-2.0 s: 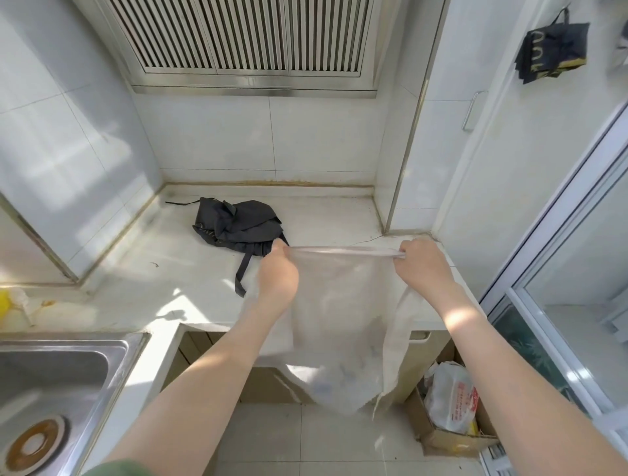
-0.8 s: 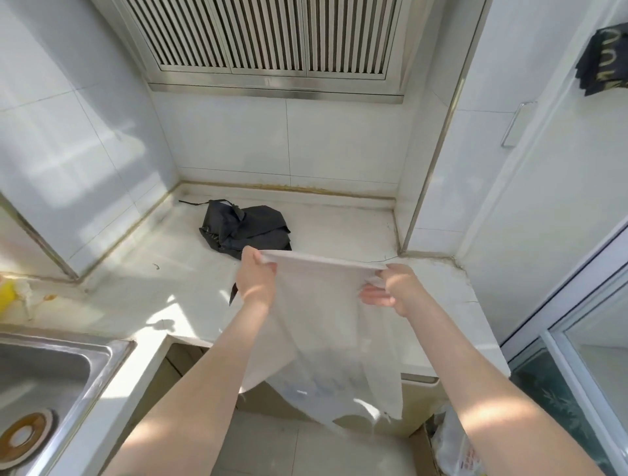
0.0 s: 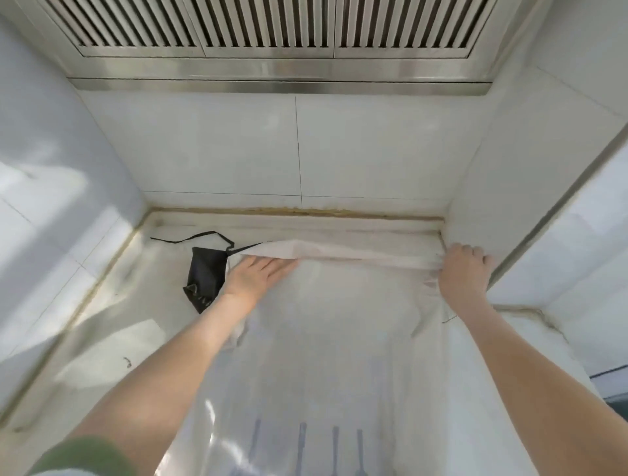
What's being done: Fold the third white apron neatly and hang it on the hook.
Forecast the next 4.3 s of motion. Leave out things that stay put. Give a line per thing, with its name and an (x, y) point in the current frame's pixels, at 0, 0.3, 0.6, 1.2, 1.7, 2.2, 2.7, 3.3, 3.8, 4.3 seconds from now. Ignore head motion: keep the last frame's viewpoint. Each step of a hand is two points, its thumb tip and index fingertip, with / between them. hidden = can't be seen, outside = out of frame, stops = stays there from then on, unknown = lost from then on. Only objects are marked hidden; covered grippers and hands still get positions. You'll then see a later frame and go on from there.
white apron with utensil print: (324, 368) (311, 346) (303, 355) (313, 348) (315, 356) (324, 360) (329, 352) (346, 358) (345, 346) (341, 341)
left hand: (260, 280)/(296, 253) (284, 261)/(287, 250) (334, 324)/(315, 295) (333, 310)/(328, 285) (312, 312)/(313, 299) (191, 329)/(181, 335) (248, 325)/(240, 338) (281, 318)/(285, 293) (263, 283)/(258, 298) (282, 318)/(286, 296)
right hand: (460, 269)/(459, 258) (393, 262)/(397, 224) (339, 319)/(341, 296) (403, 314)/(407, 308) (372, 331)/(369, 308) (250, 302)/(253, 303) (300, 281)/(293, 279) (321, 280)/(334, 260) (314, 279)/(314, 281) (300, 286)/(313, 259)

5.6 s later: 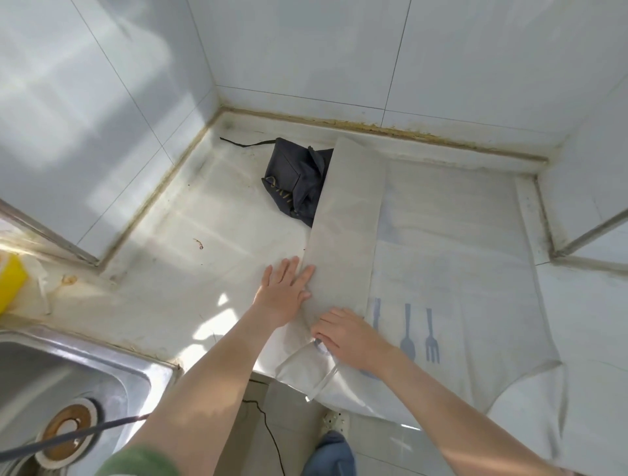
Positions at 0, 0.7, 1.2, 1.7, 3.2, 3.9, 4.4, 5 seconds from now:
white apron with utensil print: (417, 290) (410, 283) (404, 280) (380, 287) (372, 236) (369, 230) (373, 218) (374, 225)
left hand: (306, 287)/(310, 261) (437, 298)/(438, 266) (447, 247)/(450, 270) (382, 257)/(380, 260) (388, 197)/(391, 197) (430, 161)/(421, 178) (386, 164)/(378, 169) (393, 179)/(379, 158)
right hand: (320, 331)/(319, 339) (518, 307)/(550, 312) (460, 271)/(471, 277) (440, 282)/(438, 265) (421, 205)/(427, 193) (437, 181)/(440, 170) (423, 154)/(427, 154) (444, 147)/(437, 152)

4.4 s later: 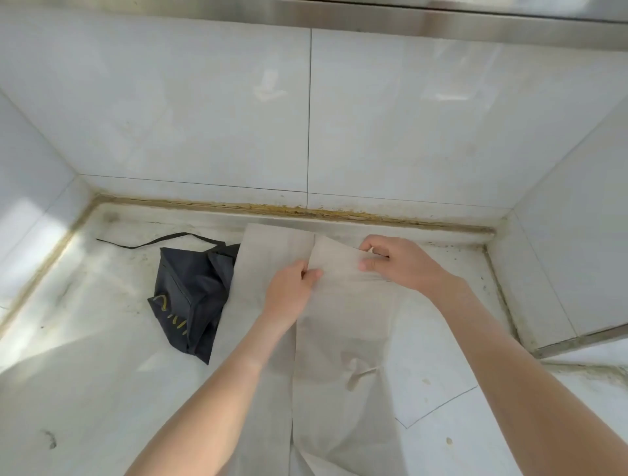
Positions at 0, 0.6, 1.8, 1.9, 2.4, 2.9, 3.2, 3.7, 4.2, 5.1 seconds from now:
white apron with utensil print: (304, 358) (309, 359) (369, 440) (373, 442) (344, 434) (334, 434) (326, 430) (316, 416) (275, 432) (253, 431)
black apron with yellow lettering: (193, 297) (193, 297) (142, 454) outside outside outside outside outside outside outside
left hand: (315, 267)/(305, 281) (326, 291)/(305, 261) (343, 362)/(332, 326) (316, 347)/(310, 320) (220, 312)/(206, 319) (225, 339)/(218, 333) (190, 324)/(195, 298) (164, 349)/(160, 356) (114, 374)/(112, 306) (266, 389)/(280, 343)
right hand: (357, 263)/(361, 263) (381, 241)/(375, 246) (420, 344)/(414, 326) (391, 348)/(396, 320) (313, 394)/(316, 338) (294, 380)/(290, 336) (297, 382)/(308, 324) (295, 365)/(308, 318) (237, 382)/(241, 329) (359, 423)/(377, 411)

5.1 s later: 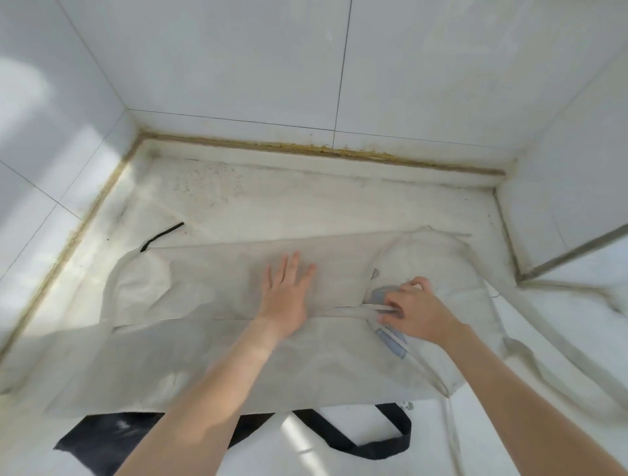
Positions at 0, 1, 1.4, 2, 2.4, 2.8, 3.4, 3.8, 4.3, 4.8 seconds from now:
white apron with utensil print: (289, 324) (308, 315) (326, 312) (318, 308) (315, 307) (319, 307) (318, 319) (284, 313) (277, 309) (301, 305)
left hand: (299, 295)/(311, 260) (414, 331)/(393, 289) (445, 260)/(439, 269) (388, 224)/(381, 197) (450, 324)/(457, 313) (457, 329)/(462, 326) (426, 276)/(433, 277) (323, 240)/(332, 242) (310, 271)/(263, 237) (381, 326)/(378, 288)
right hand: (379, 317)/(393, 313) (537, 307)/(532, 323) (463, 205)/(447, 216) (454, 269)/(461, 241) (556, 336)/(564, 316) (616, 372)/(602, 373) (489, 303)/(485, 279) (478, 303)/(496, 293) (421, 321)/(433, 294) (439, 332)/(438, 314)

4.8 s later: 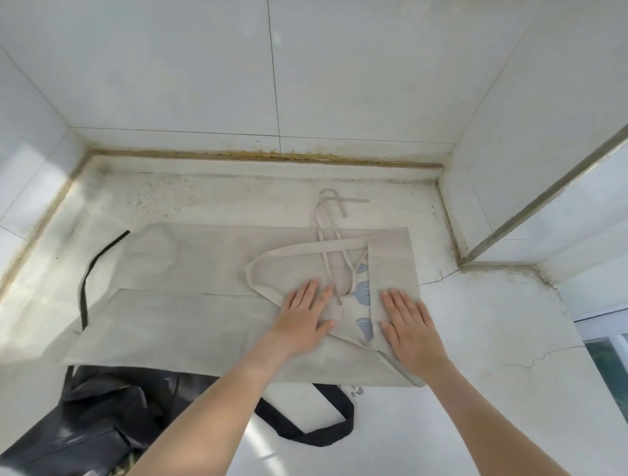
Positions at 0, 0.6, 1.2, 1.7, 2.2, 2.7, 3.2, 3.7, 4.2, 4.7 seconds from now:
white apron with utensil print: (255, 304) (299, 310) (302, 306) (316, 287) (319, 292) (315, 289) (311, 285) stops
left hand: (332, 317)/(328, 281) (311, 244)/(313, 219) (308, 237)/(302, 228) (287, 267)/(304, 262) (269, 305)/(310, 288) (332, 323)/(340, 289) (343, 306)/(351, 282) (344, 293)/(355, 283) (342, 264)/(346, 267) (342, 270)/(346, 270)
right hand: (386, 317)/(388, 301) (374, 250)/(382, 227) (365, 250)/(376, 249) (384, 302)/(386, 279) (393, 328)/(384, 296) (368, 327)/(369, 307) (369, 332)/(365, 340) (374, 307)/(396, 313) (380, 323)/(392, 307) (382, 306)/(382, 295)

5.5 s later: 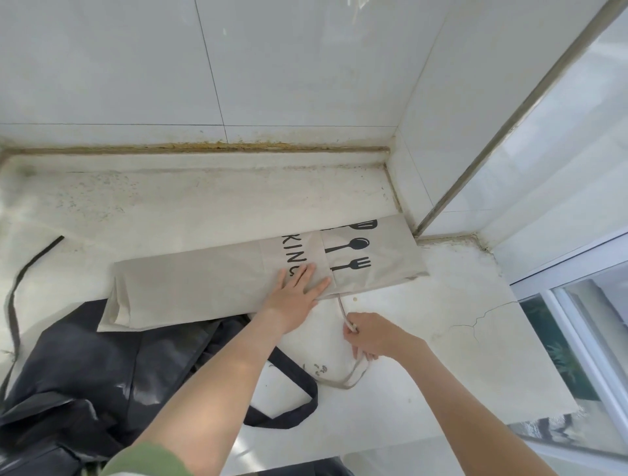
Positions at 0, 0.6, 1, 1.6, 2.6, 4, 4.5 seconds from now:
white apron with utensil print: (267, 275) (263, 277) (280, 284) (277, 282) (270, 285) (269, 286) (306, 285)
left hand: (315, 294)/(326, 272) (313, 293)/(326, 273) (318, 302)/(323, 282) (292, 288)/(282, 254) (311, 289)/(308, 262) (359, 290)/(358, 259) (262, 278)/(248, 258)
right hand: (353, 332)/(350, 336) (418, 324)/(419, 313) (337, 291)/(332, 275) (367, 270)/(378, 254) (419, 277)/(434, 265) (432, 297)/(450, 275) (346, 291)/(345, 280)

